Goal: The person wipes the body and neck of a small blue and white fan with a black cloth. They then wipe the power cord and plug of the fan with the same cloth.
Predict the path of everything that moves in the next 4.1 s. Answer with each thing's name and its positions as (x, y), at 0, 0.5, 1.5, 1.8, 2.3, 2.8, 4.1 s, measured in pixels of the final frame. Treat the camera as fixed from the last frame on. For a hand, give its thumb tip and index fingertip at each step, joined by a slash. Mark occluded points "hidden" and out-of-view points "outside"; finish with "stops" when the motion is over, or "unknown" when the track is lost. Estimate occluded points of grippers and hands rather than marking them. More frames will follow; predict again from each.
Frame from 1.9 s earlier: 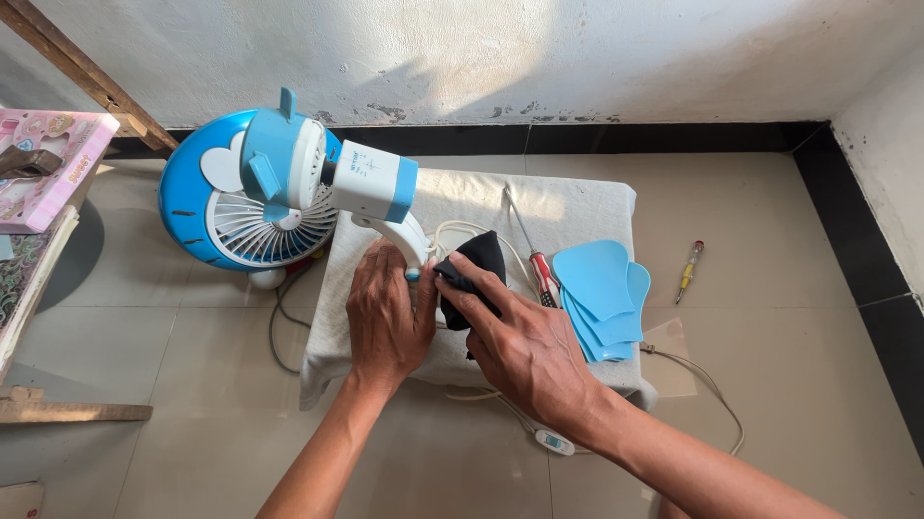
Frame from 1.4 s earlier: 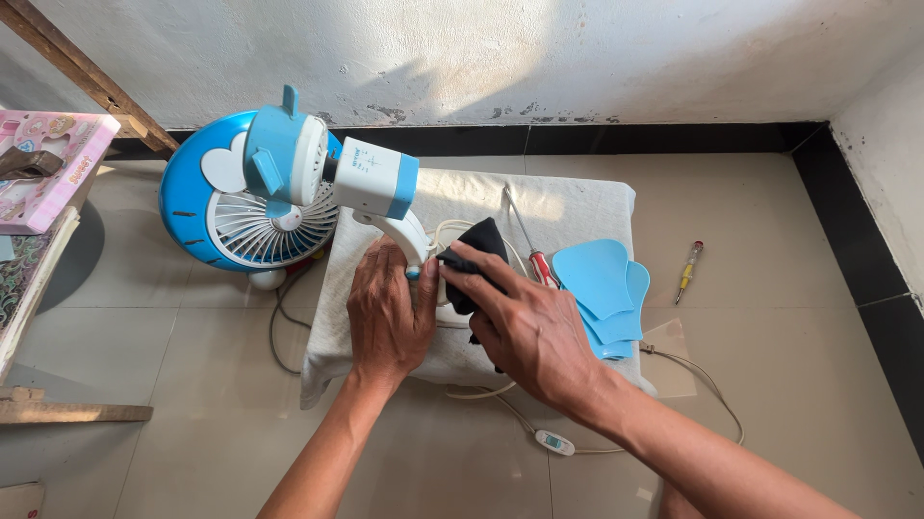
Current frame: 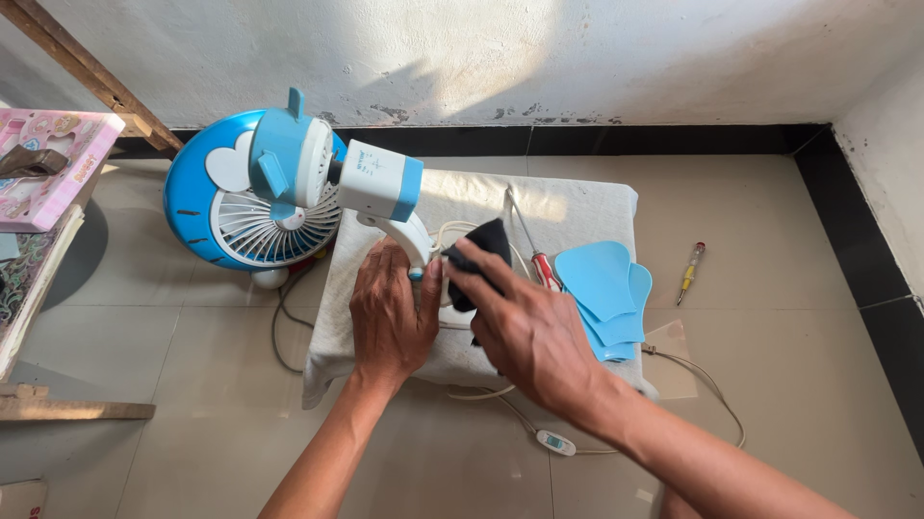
black cloth: (479, 255) (486, 235) (484, 249) (485, 245) (476, 269) (485, 245) (481, 252)
right hand: (488, 326)/(454, 266) (487, 291)/(458, 242) (491, 310)/(455, 255) (493, 310)/(459, 251) (487, 337)/(447, 278) (494, 306)/(458, 254) (495, 315)/(452, 263)

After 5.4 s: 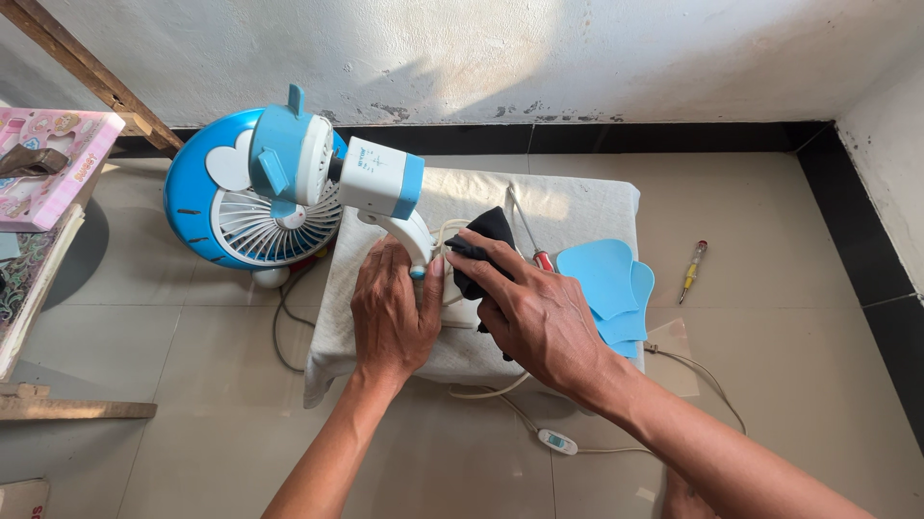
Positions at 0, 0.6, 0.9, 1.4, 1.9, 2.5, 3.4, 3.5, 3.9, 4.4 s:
black cloth: (484, 242) (484, 248) (486, 246) (480, 251) (483, 254) (482, 246) (478, 268) (478, 268) (477, 252) (475, 275)
right hand: (492, 304)/(456, 255) (493, 306)/(451, 255) (498, 311)/(459, 255) (492, 313)/(449, 262) (489, 320)/(452, 264) (493, 305)/(454, 258) (486, 337)/(445, 279) (488, 335)/(446, 277) (487, 319)/(448, 265) (486, 340)/(444, 284)

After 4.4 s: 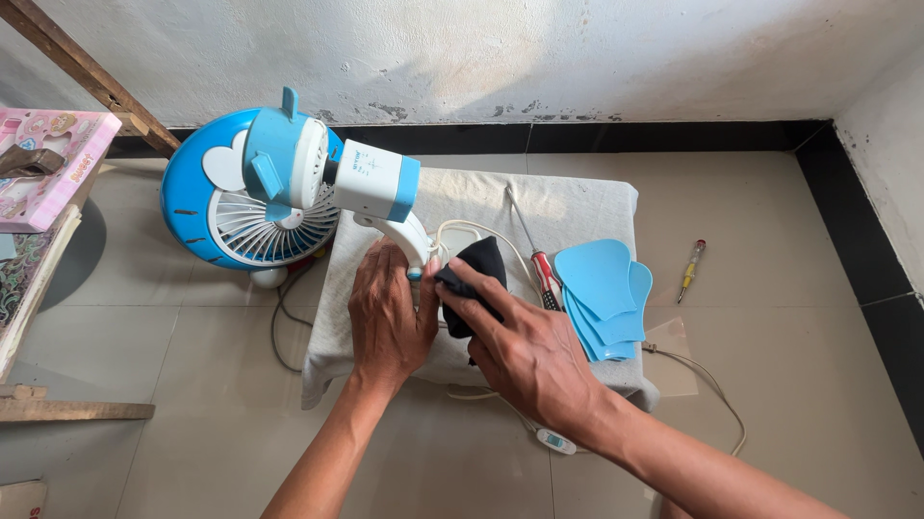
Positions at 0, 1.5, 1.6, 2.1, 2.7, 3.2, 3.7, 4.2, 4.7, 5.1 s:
black cloth: (474, 275) (476, 263) (472, 273) (481, 257) (482, 233) (477, 259) (482, 255) (482, 241) (483, 252) (479, 273)
right hand: (484, 340)/(442, 284) (487, 333)/(447, 277) (485, 343)/(446, 293) (487, 319)/(454, 270) (490, 286)/(459, 243) (488, 320)/(455, 274) (487, 317)/(457, 266) (485, 295)/(457, 249) (491, 312)/(457, 260) (495, 333)/(450, 282)

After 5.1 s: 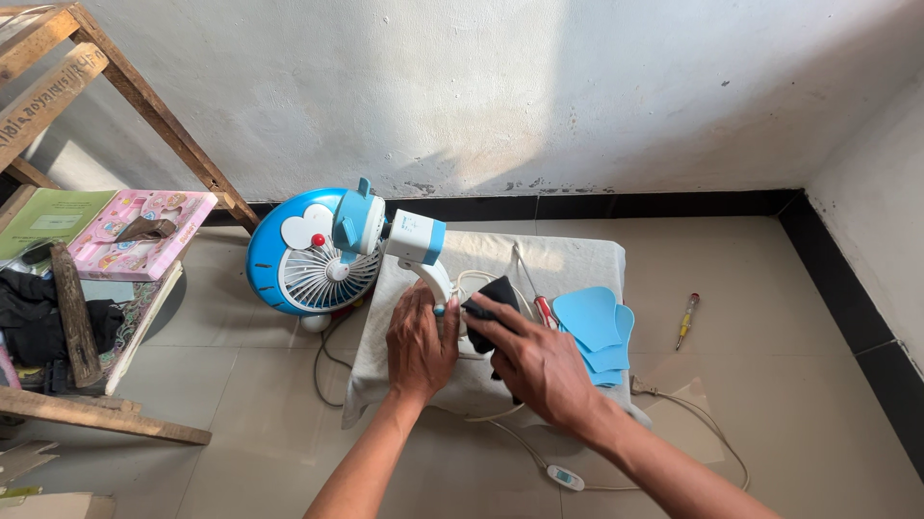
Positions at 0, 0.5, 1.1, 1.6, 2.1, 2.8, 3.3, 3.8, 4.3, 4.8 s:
black cloth: (491, 306) (493, 289) (491, 280) (490, 300) (490, 286) (490, 278) (487, 292) (492, 300) (493, 281) (490, 292)
right hand: (505, 356)/(467, 313) (508, 337)/(472, 297) (506, 326)/(470, 292) (504, 350)/(463, 310) (505, 330)/(471, 296) (505, 325)/(470, 289) (502, 341)/(462, 302) (505, 352)/(466, 308) (507, 327)/(471, 286) (508, 342)/(470, 302)

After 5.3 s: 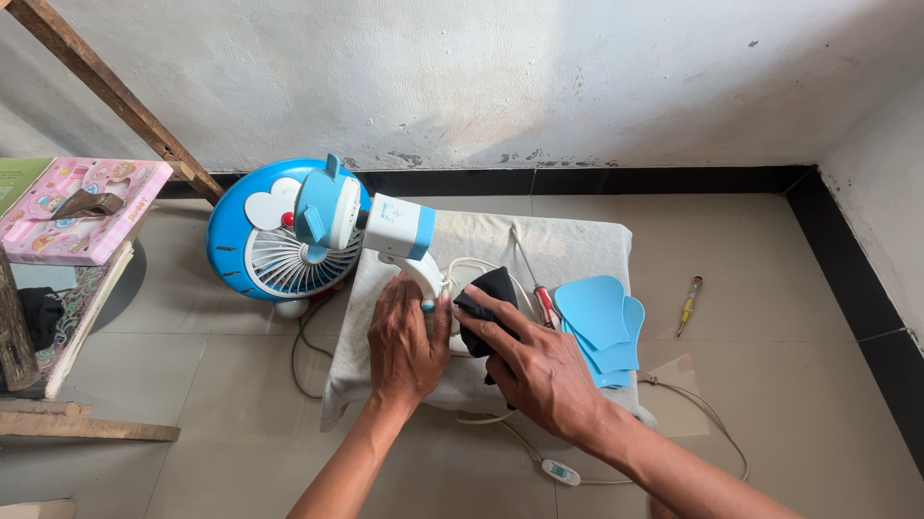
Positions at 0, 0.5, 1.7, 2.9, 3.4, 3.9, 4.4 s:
black cloth: (487, 301) (487, 287) (491, 271) (489, 298) (488, 283) (487, 298) (487, 294)
right hand: (502, 362)/(457, 309) (500, 344)/(463, 297) (503, 322)/(467, 280) (504, 361)/(460, 307) (501, 339)/(462, 293) (507, 358)/(463, 310) (500, 356)/(459, 305)

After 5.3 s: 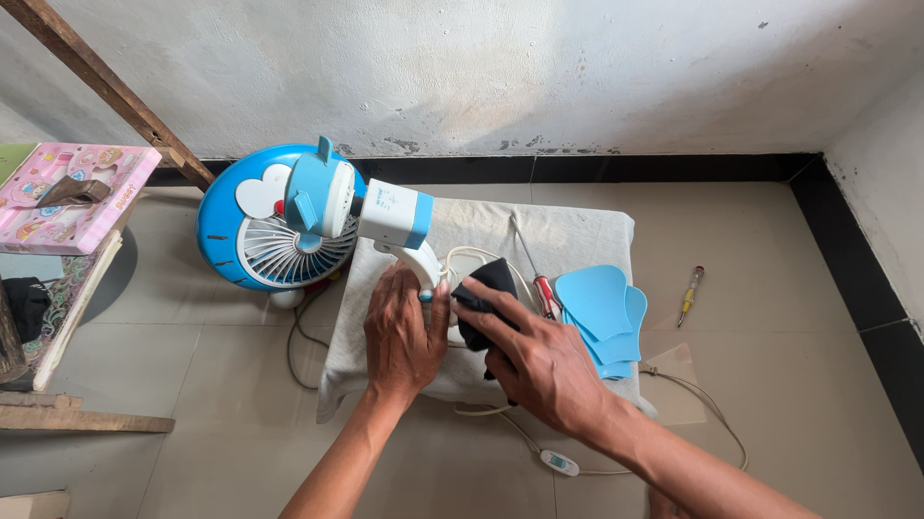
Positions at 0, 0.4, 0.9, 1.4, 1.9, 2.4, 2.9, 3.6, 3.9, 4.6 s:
black cloth: (487, 293) (485, 282) (487, 297) (485, 285) (483, 272) (482, 291) (481, 295) (484, 282) (479, 298) (481, 292)
right hand: (502, 355)/(456, 303) (501, 341)/(457, 292) (504, 360)/(455, 307) (498, 345)/(457, 295) (500, 330)/(459, 283) (494, 350)/(448, 300) (500, 361)/(453, 307) (496, 343)/(455, 293) (500, 366)/(451, 313) (496, 354)/(454, 302)

